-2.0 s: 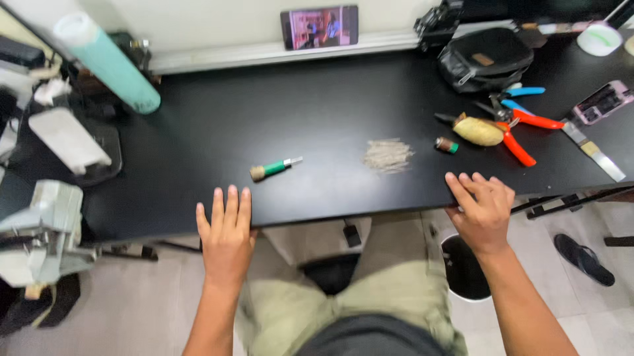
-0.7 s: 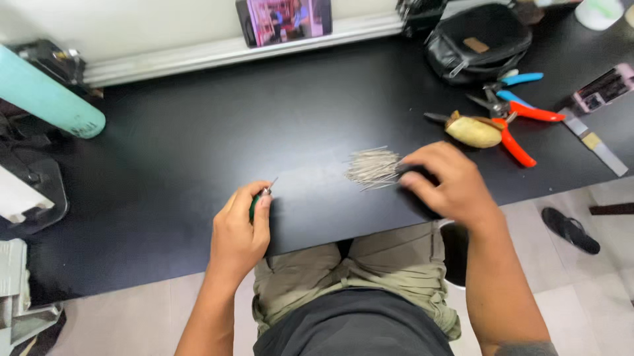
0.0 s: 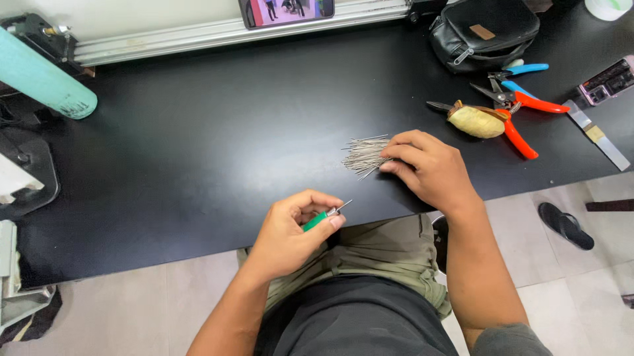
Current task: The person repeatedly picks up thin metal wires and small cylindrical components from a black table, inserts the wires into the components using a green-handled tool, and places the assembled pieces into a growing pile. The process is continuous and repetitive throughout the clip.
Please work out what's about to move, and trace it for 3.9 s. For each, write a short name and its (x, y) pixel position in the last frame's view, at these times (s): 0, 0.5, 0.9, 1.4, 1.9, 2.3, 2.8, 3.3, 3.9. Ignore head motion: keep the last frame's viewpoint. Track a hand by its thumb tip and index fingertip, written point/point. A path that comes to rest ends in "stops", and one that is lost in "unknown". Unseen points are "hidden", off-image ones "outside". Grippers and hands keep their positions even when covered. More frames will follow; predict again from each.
green-handled tool with metal pin: (321, 219) (328, 229) (337, 244) (341, 258) (340, 251) (332, 239) (331, 249) (348, 249) (341, 251)
short green and brown cylindrical tool: hidden hidden hidden hidden (398, 210) (386, 230) (366, 247) (371, 245) (357, 249)
thin metal wire: hidden hidden (373, 229) (369, 250) (367, 223) (344, 215) (354, 233) (352, 247) (351, 263)
left hand: (340, 219)/(342, 203) (347, 234)/(351, 215) (356, 253)/(363, 235) (350, 267)/(363, 247) (351, 259)/(363, 247) (345, 248)/(345, 227) (346, 258)/(357, 238) (340, 247)/(356, 236) (341, 246)/(349, 237)
right hand: (382, 160)/(386, 157) (385, 156)/(386, 163) (381, 215)/(380, 223) (371, 236)/(372, 237) (377, 225)/(372, 190) (380, 242)/(382, 226) (380, 258)/(374, 260) (380, 221)/(385, 267) (364, 255)/(351, 247)

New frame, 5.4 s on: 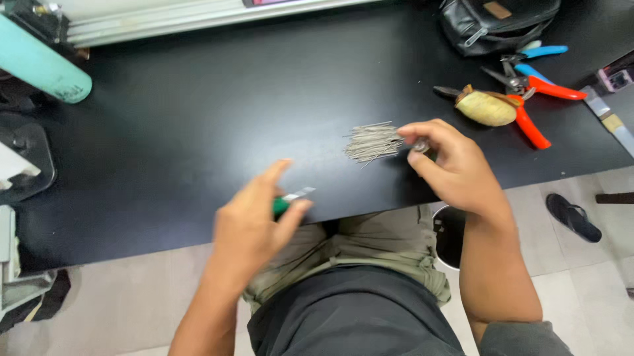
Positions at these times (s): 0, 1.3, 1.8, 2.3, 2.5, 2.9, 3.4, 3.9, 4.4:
green-handled tool with metal pin: (285, 203) (331, 247) (327, 234) (327, 229) (331, 237) (353, 239) (339, 232) (338, 230) (327, 226)
short green and brown cylindrical tool: (421, 146) hidden (388, 187) (370, 219) (365, 233) (375, 235) (358, 227) (352, 226) (367, 217)
thin metal wire: hidden (358, 237) (349, 207) (340, 203) (352, 218) (352, 218) (344, 240) (343, 234) (345, 220)
left hand: (303, 204)/(289, 162) (349, 255)/(363, 241) (342, 240)/(352, 219) (342, 234)/(344, 212) (348, 243)/(354, 223) (342, 232)/(356, 225) (328, 231)/(342, 226) (326, 229)/(345, 223) (338, 234)/(339, 183)
right hand: (413, 153)/(401, 132) (358, 229)/(364, 229) (386, 200)/(374, 169) (374, 224)/(372, 222) (376, 238)/(376, 251) (381, 208)/(388, 249) (367, 223)/(358, 212) (359, 243)/(349, 228) (367, 222)/(355, 205)

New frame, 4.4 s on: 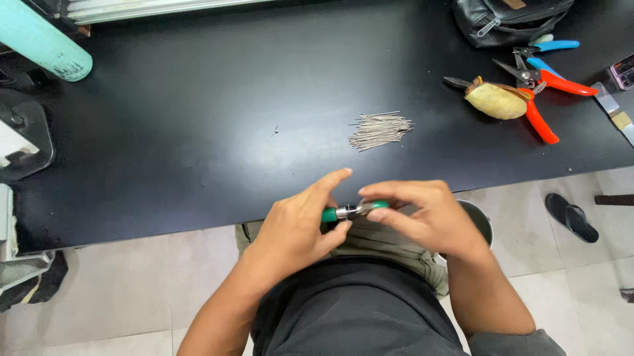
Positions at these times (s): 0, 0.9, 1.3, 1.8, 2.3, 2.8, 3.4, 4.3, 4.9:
green-handled tool with metal pin: (332, 215) (323, 212) (335, 220) (337, 225) (333, 209) (334, 219) (347, 218) (338, 225) (320, 203)
short green and brown cylindrical tool: (372, 207) hidden hidden hidden (387, 199) (366, 214) (360, 214) (371, 220) (414, 167)
thin metal wire: (351, 210) (280, 147) stops
thin metal wire: hidden hidden (376, 194) (366, 215) (343, 180) (355, 198) (351, 231) (354, 225) (306, 183)
left hand: (343, 224)/(346, 172) (345, 212)/(350, 192) (352, 223)/(365, 209) (355, 229)/(370, 215) (350, 213)/(349, 195) (349, 226)/(356, 209) (335, 215)/(346, 213) (339, 227)/(360, 202) (336, 212)/(332, 162)
right hand: (372, 212)/(361, 195) (391, 129)/(391, 135) (387, 171)/(387, 179) (376, 194)/(375, 203) (380, 205)/(378, 196) (377, 219)/(374, 231) (370, 230)/(360, 218) (370, 224)/(367, 217) (406, 177)/(400, 151)

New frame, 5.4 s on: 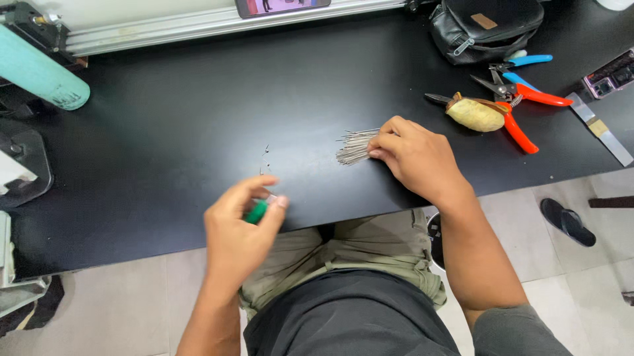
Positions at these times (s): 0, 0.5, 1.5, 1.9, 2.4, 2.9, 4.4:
green-handled tool with metal pin: (259, 210) (327, 240) (317, 228) (323, 240) (336, 234) (334, 236) (261, 205)
short green and brown cylindrical tool: hidden hidden (366, 216) (352, 235) (356, 229) (349, 232) hidden
thin metal wire: hidden (358, 223) (329, 200) (344, 219) (342, 242) (341, 240) hidden
left hand: (283, 201)/(277, 181) (340, 246)/(354, 224) (335, 236)/(333, 213) (337, 247)/(347, 229) (327, 234)/(336, 228) (325, 235)/(339, 229) (287, 197)/(277, 181)
right hand: (374, 150)/(379, 151) (368, 202)/(369, 205) (367, 221)/(364, 217) (371, 245)/(365, 250) (365, 221)/(353, 217) (359, 245)/(348, 233) (371, 146)/(376, 149)

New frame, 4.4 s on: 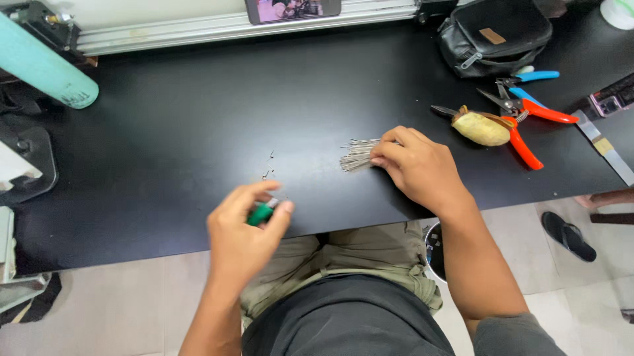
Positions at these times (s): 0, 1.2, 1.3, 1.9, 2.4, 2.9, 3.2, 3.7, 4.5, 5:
green-handled tool with metal pin: (263, 212) (325, 234) (323, 233) (332, 244) (328, 252) (337, 248) (331, 249) (287, 217) (326, 245) (328, 253)
short green and brown cylindrical tool: hidden (379, 223) (375, 225) (360, 239) (356, 246) (356, 245) (357, 244) (418, 171) hidden hidden
thin metal wire: hidden (337, 209) (332, 207) (346, 230) (341, 242) (344, 250) (346, 247) (312, 215) (267, 172) (267, 172)
left hand: (289, 204)/(280, 188) (337, 243)/(341, 224) (337, 245)/(338, 221) (339, 248)/(340, 231) (329, 248)/(346, 224) (328, 248)/(343, 238) (332, 246)/(350, 221) (307, 215)/(295, 177) (343, 251)/(354, 227) (345, 259)/(357, 245)
right hand: (375, 157)/(379, 160) (373, 231)/(369, 216) (370, 231)/(366, 224) (366, 234)/(365, 237) (360, 240)/(362, 251) (356, 232)/(370, 255) (358, 236)/(362, 251) (400, 175)/(392, 155) (370, 207)/(370, 214) (366, 222)/(362, 226)

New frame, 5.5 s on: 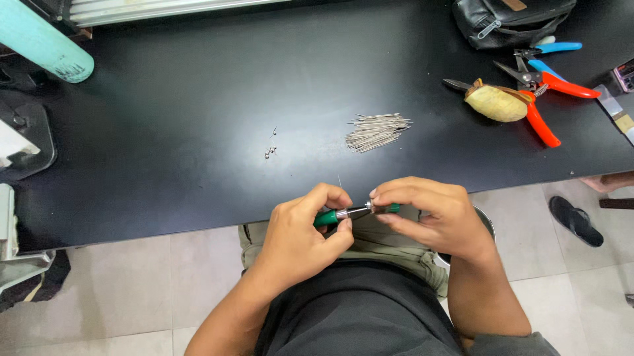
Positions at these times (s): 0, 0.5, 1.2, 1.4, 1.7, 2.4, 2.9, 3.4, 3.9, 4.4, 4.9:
green-handled tool with metal pin: (330, 217) (332, 226) (345, 224) (341, 226) (345, 223) (287, 193) (259, 191) (308, 219) (326, 227) (334, 239) (334, 238)
short green and brown cylindrical tool: (383, 207) (366, 221) (364, 221) (356, 221) (363, 218) (418, 136) hidden hidden hidden hidden hidden
thin metal wire: (342, 190) (356, 221) (354, 223) (348, 231) (350, 224) (304, 187) (275, 165) stops
thin metal wire: hidden hidden hidden hidden hidden hidden hidden hidden hidden (364, 231) (362, 215)
left hand: (348, 220)/(347, 203) (351, 231)/(358, 214) (338, 223)/(357, 210) (334, 225)/(350, 218) (334, 222)/(349, 217) (305, 197)/(292, 151) (289, 177)/(273, 161) (332, 219)/(334, 201) (347, 225)/(352, 213) (353, 245)/(366, 225) (350, 241)/(361, 227)
right hand: (378, 215)/(373, 204) (373, 226)/(368, 226) (368, 207)/(379, 231) (368, 235)/(359, 224) (371, 204)/(363, 210) (403, 152)/(398, 121) (377, 151)/(376, 145) (390, 150)/(391, 153) (391, 148)/(390, 155) (373, 213)/(376, 220) (373, 207)/(359, 192)

